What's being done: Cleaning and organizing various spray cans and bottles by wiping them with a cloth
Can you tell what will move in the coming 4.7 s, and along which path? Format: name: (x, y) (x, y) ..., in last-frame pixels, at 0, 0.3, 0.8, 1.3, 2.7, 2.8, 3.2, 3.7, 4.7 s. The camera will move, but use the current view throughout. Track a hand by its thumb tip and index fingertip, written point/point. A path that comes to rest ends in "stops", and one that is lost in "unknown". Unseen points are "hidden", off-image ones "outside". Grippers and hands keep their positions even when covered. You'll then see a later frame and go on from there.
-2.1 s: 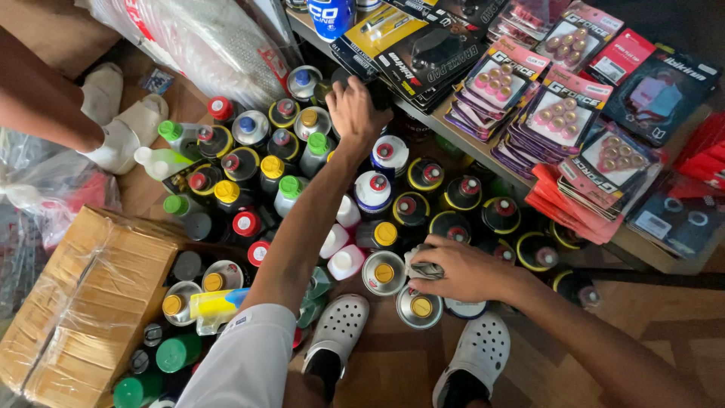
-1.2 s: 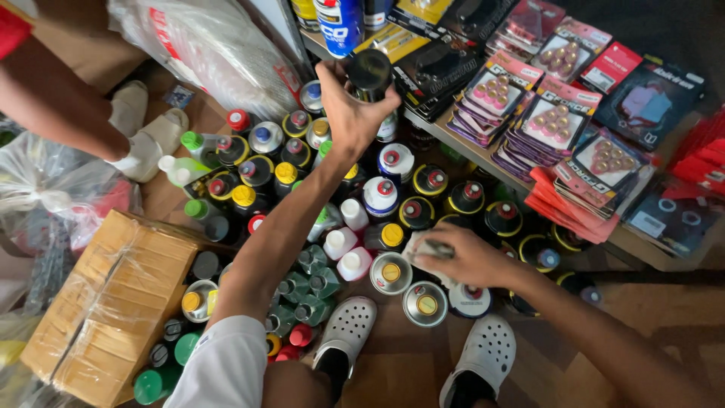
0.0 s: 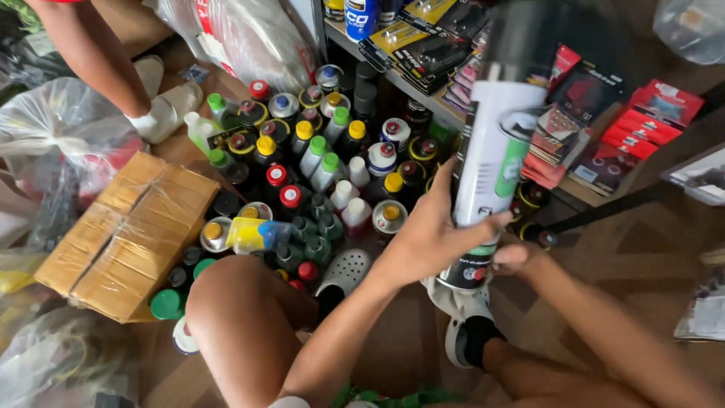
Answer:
tall white spray can with black cap: (496, 153) (461, 148) (413, 144) (350, 134) (361, 161) (364, 166) (356, 156) (352, 160) (372, 170)
off-white wiping cloth: (459, 295) (503, 207) (431, 165) (384, 240) (379, 141) (374, 129) (389, 200) (387, 228) (384, 154)
left hand: (513, 231)/(464, 160) (475, 226)/(426, 156) (417, 204)/(387, 148) (355, 193)/(332, 146) (373, 198)/(360, 165) (371, 196)/(361, 167) (341, 189)/(348, 167) (341, 192)/(339, 173) (373, 193)/(365, 171)
right hand: (489, 237)/(468, 227) (523, 193)/(503, 189) (422, 171)/(425, 102) (383, 261)/(374, 215) (365, 157)/(374, 98) (363, 151)/(358, 82) (381, 217)/(379, 168) (377, 253)/(370, 208) (375, 175)/(379, 113)

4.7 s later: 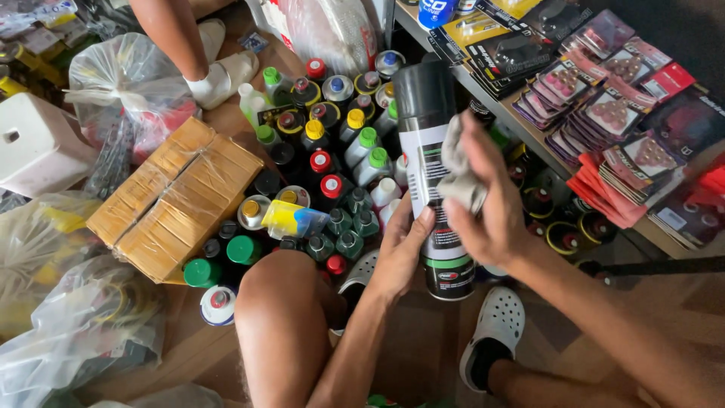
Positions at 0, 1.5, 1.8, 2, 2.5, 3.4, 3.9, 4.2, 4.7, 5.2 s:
tall white spray can with black cap: (433, 181) (415, 183) (417, 190) (422, 186) (447, 201) (415, 173) (425, 185) (423, 198) (421, 182) (484, 210)
off-white wiping cloth: (460, 172) (434, 304) (579, 170) (509, 199) (482, 165) (462, 223) (465, 268) (471, 269) (516, 205) (551, 161)
left hand: (431, 208)/(423, 180) (387, 196)/(424, 197) (384, 191)/(437, 190) (390, 194)/(423, 195) (426, 207)/(434, 197) (459, 202)/(418, 173) (462, 239)/(432, 179) (455, 259)/(446, 206) (460, 219)/(424, 169) (497, 258)/(464, 189)
right hand: (443, 192)/(465, 127) (423, 326)/(418, 320) (599, 189)/(620, 130) (510, 212)/(534, 161) (462, 193)/(480, 138) (446, 239)/(462, 191) (470, 231)/(449, 234) (466, 245)/(460, 235) (510, 206)/(531, 179) (506, 172)/(564, 114)

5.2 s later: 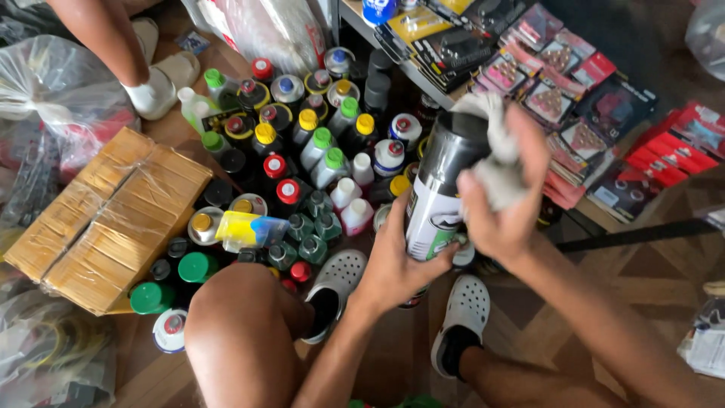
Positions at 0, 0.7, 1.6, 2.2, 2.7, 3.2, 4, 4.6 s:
tall white spray can with black cap: (439, 204) (433, 204) (554, 197) (558, 189) (454, 90) (425, 56) (406, 74) (408, 78)
off-white wiping cloth: (496, 153) (492, 158) (648, 170) (639, 208) (620, 140) (612, 170) (568, 225) (549, 234)
left hand: (455, 250)/(419, 185) (435, 259)/(419, 196) (520, 263)/(513, 186) (529, 229)/(559, 149) (457, 117)/(470, 37) (432, 75)/(436, 19) (408, 91)/(399, 45) (408, 98)/(397, 51)
right hand: (456, 167)/(504, 107) (502, 130)/(443, 125) (641, 192)/(633, 143) (564, 203)/(637, 155) (548, 157)/(625, 91) (562, 189)/(619, 121) (529, 262)/(547, 190) (519, 271)/(519, 205)

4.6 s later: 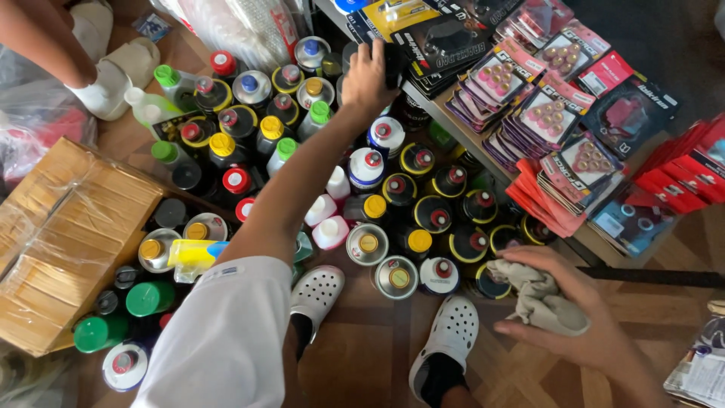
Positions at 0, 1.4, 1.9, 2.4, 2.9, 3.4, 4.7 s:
off-white wiping cloth: (538, 297) (501, 298) (496, 301) (467, 258) (383, 127) (379, 128) (384, 119)
left hand: (389, 94)/(376, 38) (383, 88)/(375, 30) (388, 92)/(368, 43) (387, 94)/(372, 47) (381, 96)/(362, 55) (380, 99)/(361, 56) (373, 94)/(367, 49)
right hand: (500, 335)/(505, 257) (477, 333)/(473, 269) (473, 333)/(468, 272) (452, 273)/(451, 235) (379, 141)/(391, 105) (370, 141)/(387, 108) (372, 101)/(395, 82)

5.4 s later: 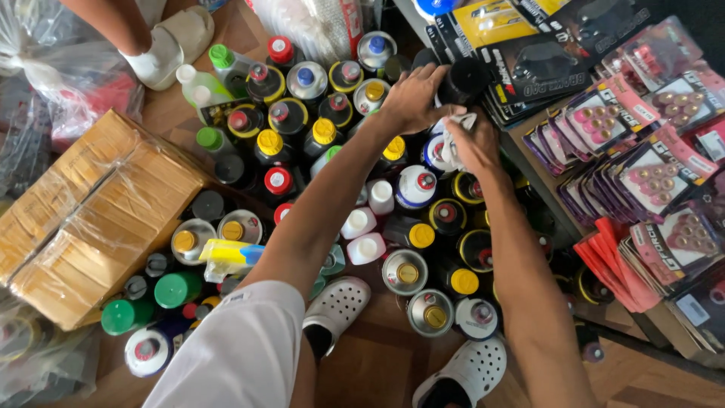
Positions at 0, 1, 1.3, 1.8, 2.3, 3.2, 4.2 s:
tall white spray can with black cap: (460, 88) (458, 93) (459, 95) (459, 93) (459, 91) (453, 86) (446, 104)
off-white wiping cloth: (455, 139) (442, 163) (443, 163) (449, 166) (455, 158) (445, 165) (443, 158)
left hand: (462, 114)/(447, 64) (466, 119)/(439, 77) (468, 114)/(444, 76) (471, 104)/(446, 67) (465, 110)/(443, 62) (472, 93)/(433, 66) (455, 125)/(439, 79)
right hand: (447, 119)/(459, 115) (443, 175)/(453, 147) (441, 179)/(453, 152) (445, 183)/(455, 151) (448, 173)/(470, 145) (445, 174)/(458, 146) (446, 172)/(459, 146)

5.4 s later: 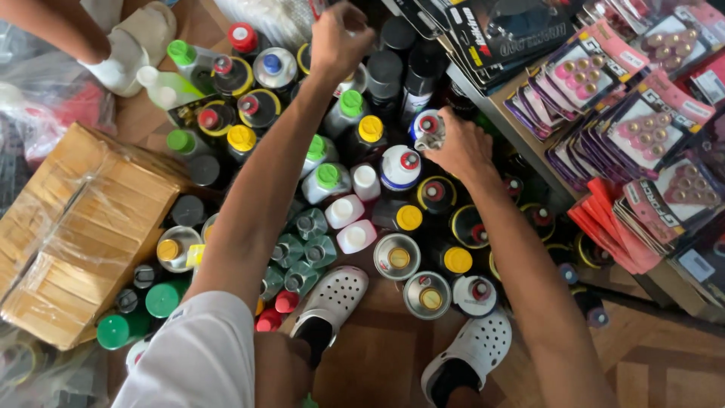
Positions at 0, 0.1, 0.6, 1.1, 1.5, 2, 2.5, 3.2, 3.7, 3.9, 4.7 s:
off-white wiping cloth: (429, 138) (430, 138) (431, 135) (431, 222) (457, 326) outside outside outside outside (502, 395) (393, 312)
left hand: (368, 33)/(363, 24) (362, 40)/(357, 35) (321, 65)/(313, 59) (317, 151)/(324, 135) (341, 236)/(359, 229) (266, 313)/(318, 295) (115, 400)/(142, 357) (37, 321)/(39, 293) outside/(570, 359) outside/(508, 397) (366, 363)/(410, 286)
right hand: (426, 153)/(439, 119) (428, 152)/(440, 119) (419, 148)/(443, 122) (427, 242)/(428, 202) (454, 354)/(455, 306) outside/(694, 400) outside outside outside outside/(576, 356) (620, 331)/(627, 321)

